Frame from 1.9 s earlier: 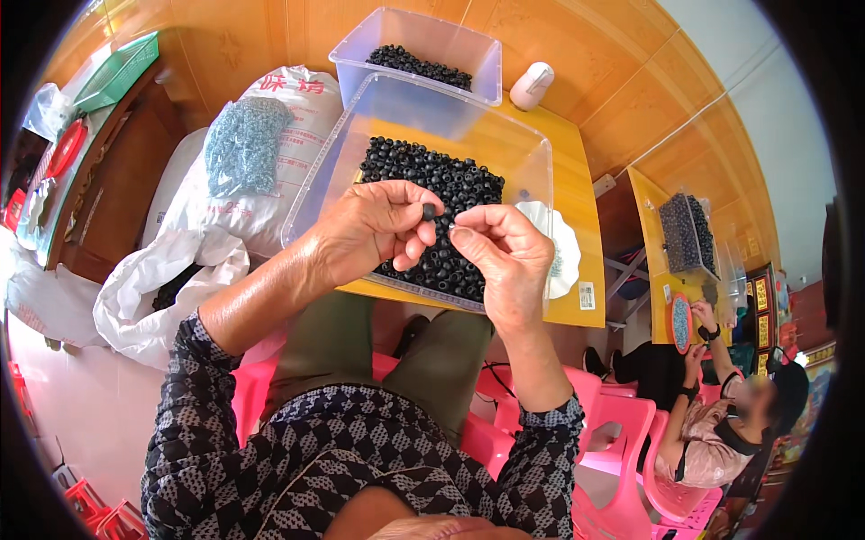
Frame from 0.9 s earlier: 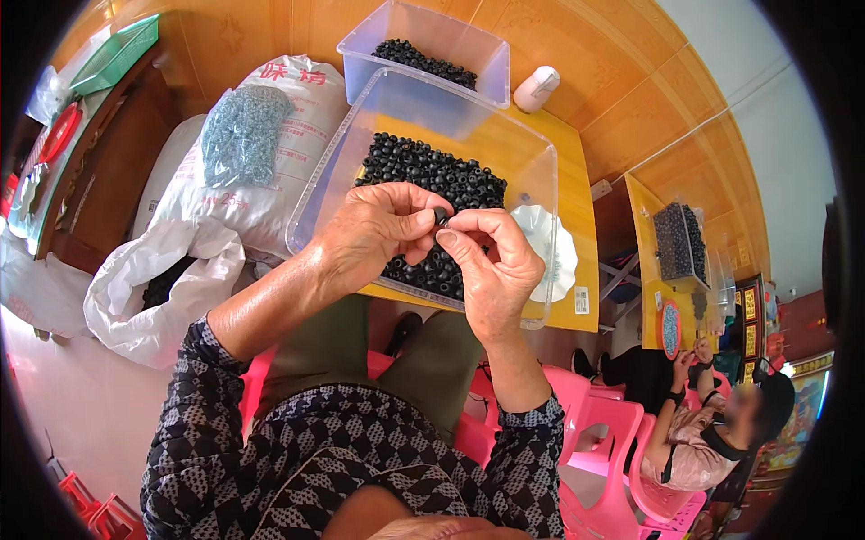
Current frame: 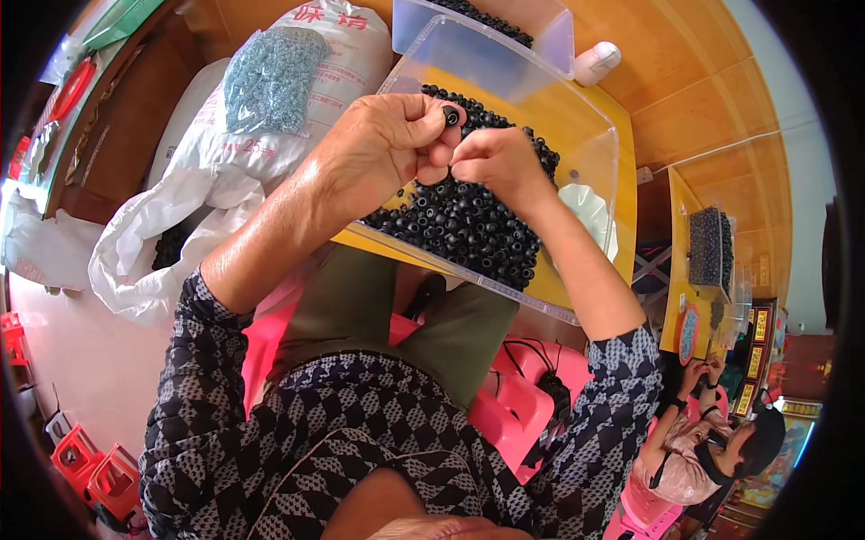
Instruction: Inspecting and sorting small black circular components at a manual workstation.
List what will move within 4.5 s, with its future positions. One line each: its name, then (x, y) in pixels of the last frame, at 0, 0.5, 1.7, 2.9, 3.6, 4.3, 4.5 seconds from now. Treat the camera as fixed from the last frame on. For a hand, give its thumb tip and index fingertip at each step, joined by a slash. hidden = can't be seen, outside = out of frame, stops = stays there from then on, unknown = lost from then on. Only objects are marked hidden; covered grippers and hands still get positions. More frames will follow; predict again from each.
black round plastic component: (450, 116) (444, 116) (498, 184) (495, 197) (496, 214) (491, 213) (501, 170)
left hand: (444, 104)/(455, 127) (439, 106)/(451, 122) (488, 173)/(500, 180) (489, 198)/(496, 193) (492, 211)/(492, 212) (490, 206)/(488, 215) (493, 171)/(486, 179)
right hand: (456, 166)/(463, 166) (377, 176)/(369, 164) (505, 204)/(516, 192) (503, 211)/(516, 207) (501, 230)/(498, 192) (487, 221)/(489, 203) (561, 221)/(563, 196)

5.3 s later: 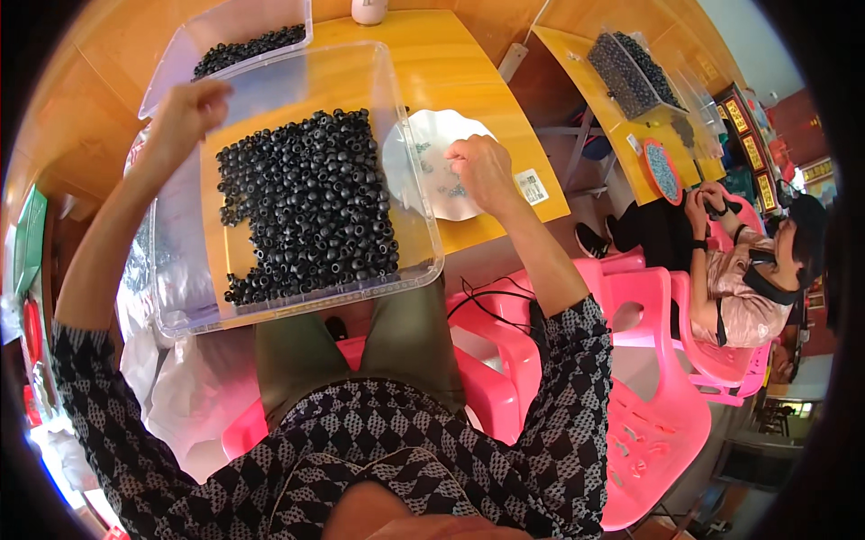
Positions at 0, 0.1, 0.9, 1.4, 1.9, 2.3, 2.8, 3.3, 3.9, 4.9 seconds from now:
black round plastic component: hidden hidden hidden hidden hidden (275, 224) (246, 232) (236, 241) (232, 243) (185, 218)
left hand: (216, 107)/(226, 90) (222, 170)/(229, 156) (244, 283)/(249, 279) (255, 240)/(254, 234) (265, 255)/(265, 251) (267, 227)/(275, 221) (232, 231)/(256, 219) (229, 244)/(242, 227) (226, 246)/(239, 240) (182, 218)/(199, 217)
right hand: (456, 164)/(451, 156) (449, 161)/(447, 156) (459, 157)/(458, 153) (473, 164)/(475, 153) (466, 176)/(470, 162) (404, 212)/(406, 193) (274, 253)/(274, 239) (269, 254)/(267, 240) (252, 254)/(250, 239) (177, 235)/(182, 203)

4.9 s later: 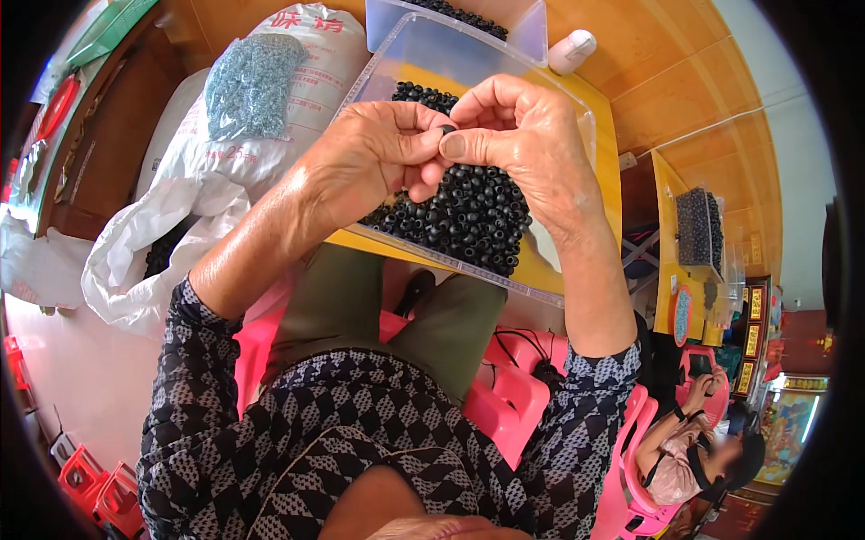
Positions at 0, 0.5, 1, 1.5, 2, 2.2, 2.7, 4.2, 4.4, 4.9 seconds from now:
black round plastic component: (447, 131) (415, 104) (414, 115) (423, 130) (468, 169) (467, 171) (468, 180) (466, 189) (466, 189) (471, 213)
left hand: (440, 128)/(451, 140) (403, 96)/(418, 111) (403, 105)/(415, 120) (411, 123)/(424, 129) (460, 161)/(471, 167) (460, 165)/(467, 170) (465, 176)/(465, 180) (462, 189)/(468, 182) (462, 191)/(468, 184) (466, 211)/(470, 205)
right hand: (443, 141)/(456, 118) (436, 178)/(435, 169) (375, 176)/(368, 167) (451, 183)/(452, 173) (494, 193)/(506, 174) (482, 192)/(493, 174) (485, 197)/(492, 186) (480, 204)/(490, 193) (479, 205)/(490, 193) (481, 231)/(475, 188)

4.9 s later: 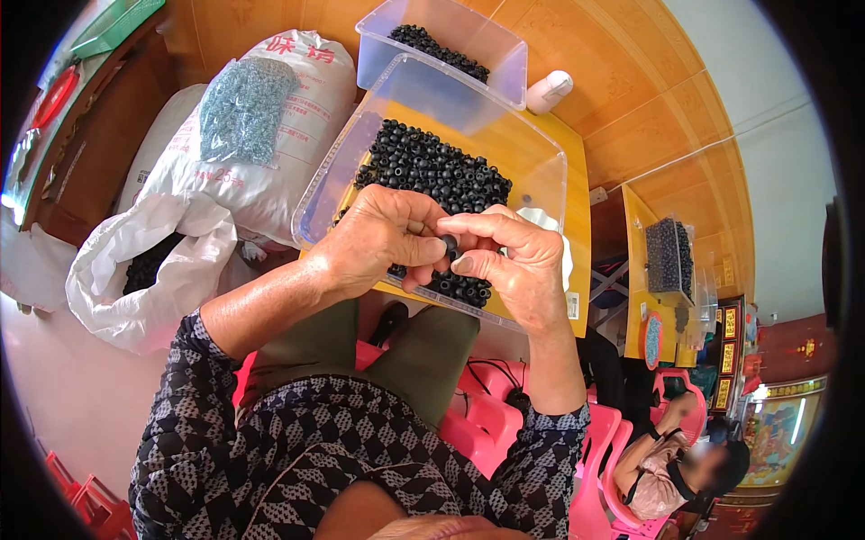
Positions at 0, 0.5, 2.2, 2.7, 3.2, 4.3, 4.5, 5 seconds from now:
left hand: (444, 245)/(448, 240) (443, 245)/(441, 246) (372, 217)/(385, 204) (329, 248)/(340, 235) (329, 242)/(339, 229) (350, 217)/(353, 216) (369, 198)/(373, 193) (373, 221)/(373, 219)
right hand: (458, 263)/(454, 225) (446, 256)/(441, 238) (541, 268)/(540, 263) (539, 272)/(534, 266) (541, 272)/(538, 263) (531, 265)/(532, 268) (541, 264)/(544, 262) (564, 278)/(567, 270)

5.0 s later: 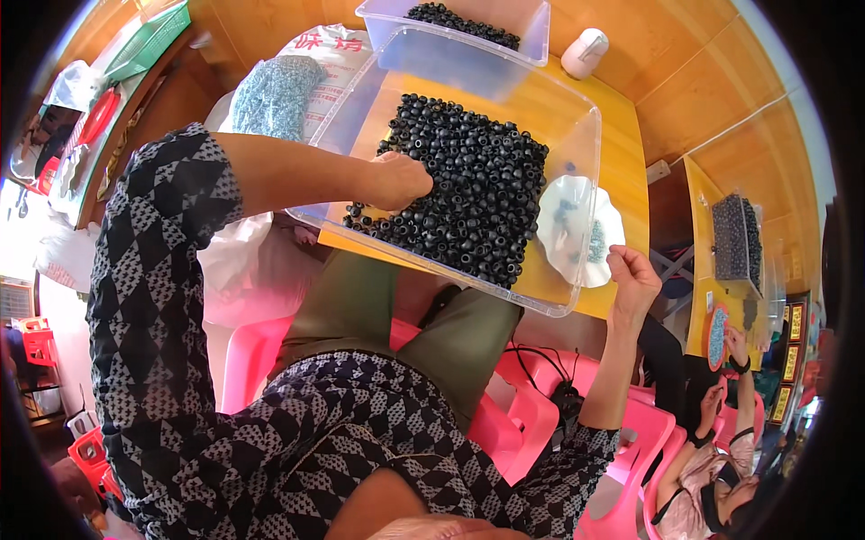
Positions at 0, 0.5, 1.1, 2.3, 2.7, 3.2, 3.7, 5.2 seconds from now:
black round plastic component: hidden hidden (454, 179) (437, 210) (432, 157) (378, 101) (381, 106) (382, 112)
left hand: (397, 197)/(399, 195) (408, 193)/(411, 182) (436, 180)/(444, 179) (428, 213)/(437, 204) (421, 148)/(431, 169) (364, 94)/(379, 111) (365, 102)/(387, 113) (367, 103)/(383, 125)
right hand: (611, 255)/(616, 246) (612, 267)/(618, 259) (613, 276)/(621, 267) (444, 220)/(455, 211) (431, 165)/(450, 166) (417, 190)/(420, 183) (380, 185)/(369, 171) (419, 182)/(415, 182)

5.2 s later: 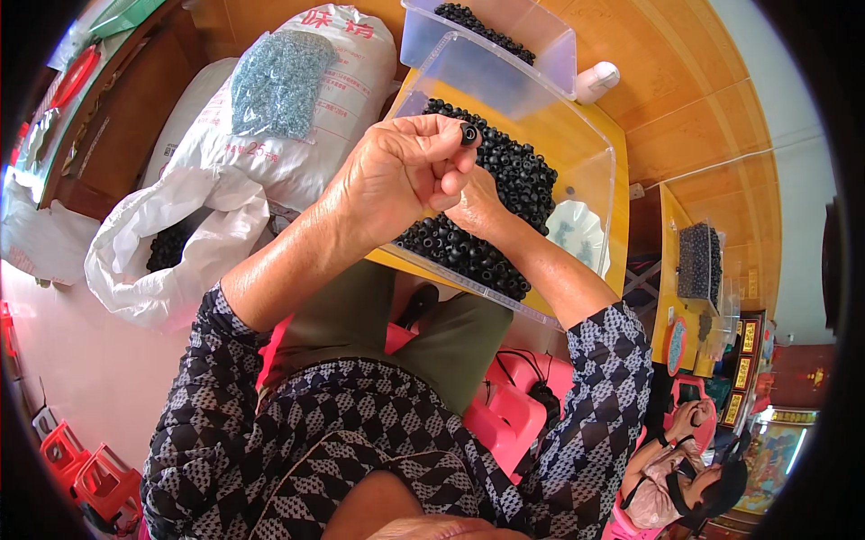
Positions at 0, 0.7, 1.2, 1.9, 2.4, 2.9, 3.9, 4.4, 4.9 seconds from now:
black round plastic component: (468, 134) (467, 133) (464, 139) (498, 188) (506, 197) (510, 204) (512, 215) (510, 218) (510, 223)
left hand: (455, 121)/(463, 146) (450, 122)/(464, 140) (452, 129)/(459, 147) (491, 177)/(498, 191) (500, 184)/(501, 199) (507, 192)/(502, 208) (508, 213)/(506, 214) (507, 217)/(506, 219) (505, 225)/(505, 223)
right hand: (435, 189)/(430, 189) (402, 184)/(397, 170) (456, 197)/(456, 191) (545, 211)/(540, 200) (538, 217)/(540, 205) (525, 218)/(539, 201) (517, 232)/(536, 221) (524, 231)/(534, 220) (516, 235)/(530, 219)

